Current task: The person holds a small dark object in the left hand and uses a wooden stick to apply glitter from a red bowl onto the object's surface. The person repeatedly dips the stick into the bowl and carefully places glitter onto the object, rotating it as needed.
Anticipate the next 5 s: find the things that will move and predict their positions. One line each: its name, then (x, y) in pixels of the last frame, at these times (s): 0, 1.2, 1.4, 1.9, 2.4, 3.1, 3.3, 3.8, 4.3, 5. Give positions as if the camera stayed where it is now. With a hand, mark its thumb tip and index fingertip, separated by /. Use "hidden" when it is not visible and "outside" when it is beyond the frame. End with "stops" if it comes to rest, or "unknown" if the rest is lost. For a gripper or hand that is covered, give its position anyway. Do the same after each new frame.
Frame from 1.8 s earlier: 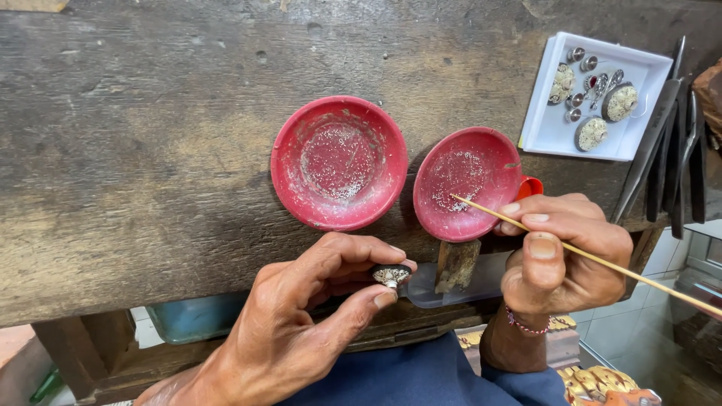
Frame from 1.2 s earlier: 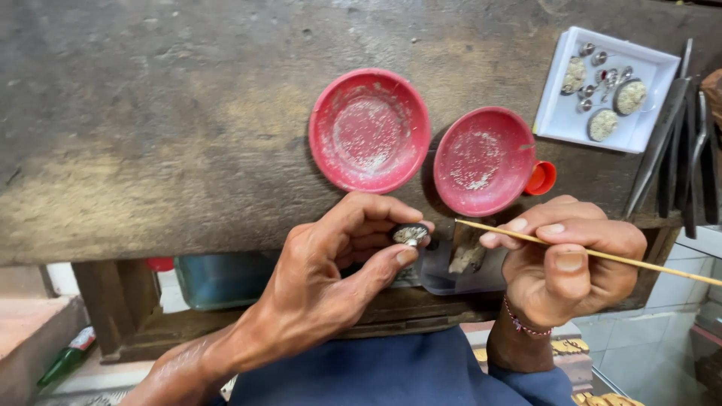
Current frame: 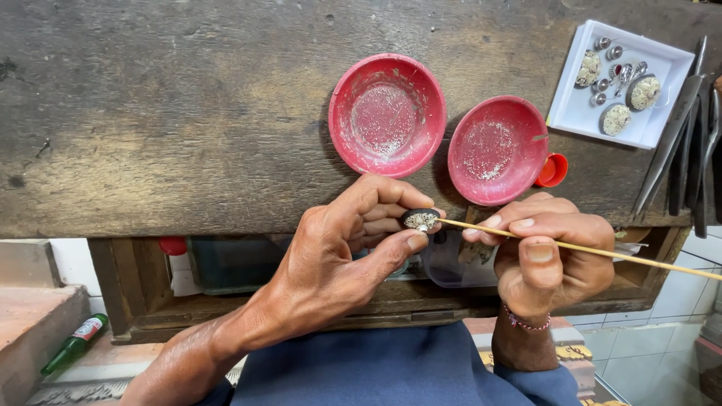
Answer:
long thin wooden stick: (585, 249) (581, 250) (581, 250) (582, 249) (631, 249) (614, 230) (616, 227) (615, 226) (614, 227) (602, 248)
right hand: (538, 234)/(528, 226) (531, 235)/(525, 229) (529, 236)/(523, 229) (532, 236)/(524, 228) (586, 223)/(578, 213) (571, 206)/(569, 203) (579, 206)/(573, 202) (576, 207)/(571, 200) (571, 205)/(566, 200) (571, 233)/(564, 228)

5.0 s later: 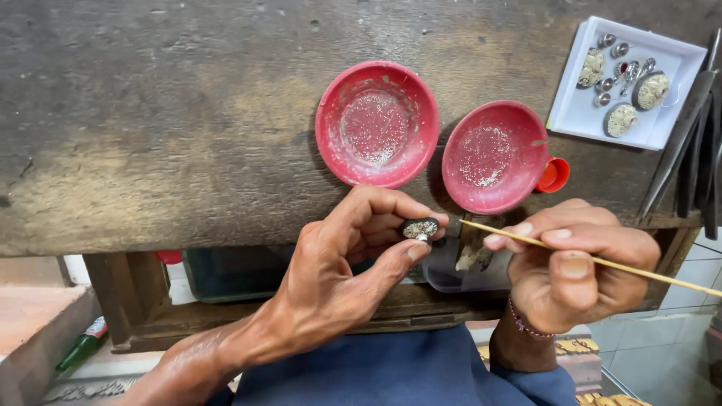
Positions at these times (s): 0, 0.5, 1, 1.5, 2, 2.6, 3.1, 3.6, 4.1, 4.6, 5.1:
long thin wooden stick: (602, 262) (588, 267) (582, 263) (581, 261) (615, 266) (658, 241) (696, 261) (688, 260) (693, 264) (685, 266) (593, 285)
right hand: (569, 246)/(563, 239) (537, 249)/(527, 242) (533, 246)/(521, 238) (530, 244)/(520, 238) (589, 248)/(578, 239) (638, 229)/(643, 207) (649, 213)/(626, 211) (634, 210)/(615, 206) (639, 210)/(622, 207) (656, 239)/(636, 232) (549, 261)/(536, 251)

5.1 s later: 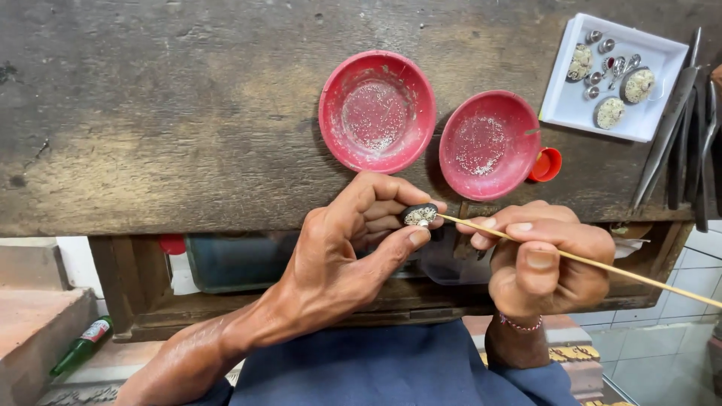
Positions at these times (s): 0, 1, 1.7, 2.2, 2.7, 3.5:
long thin wooden stick: (583, 261) (575, 263) (575, 262) (615, 245) (613, 212) (603, 212)
right hand: (540, 239)/(528, 232) (523, 238)/(509, 230) (526, 240)/(510, 233) (579, 222)/(564, 215) (576, 186)/(567, 188) (564, 187)/(559, 192)

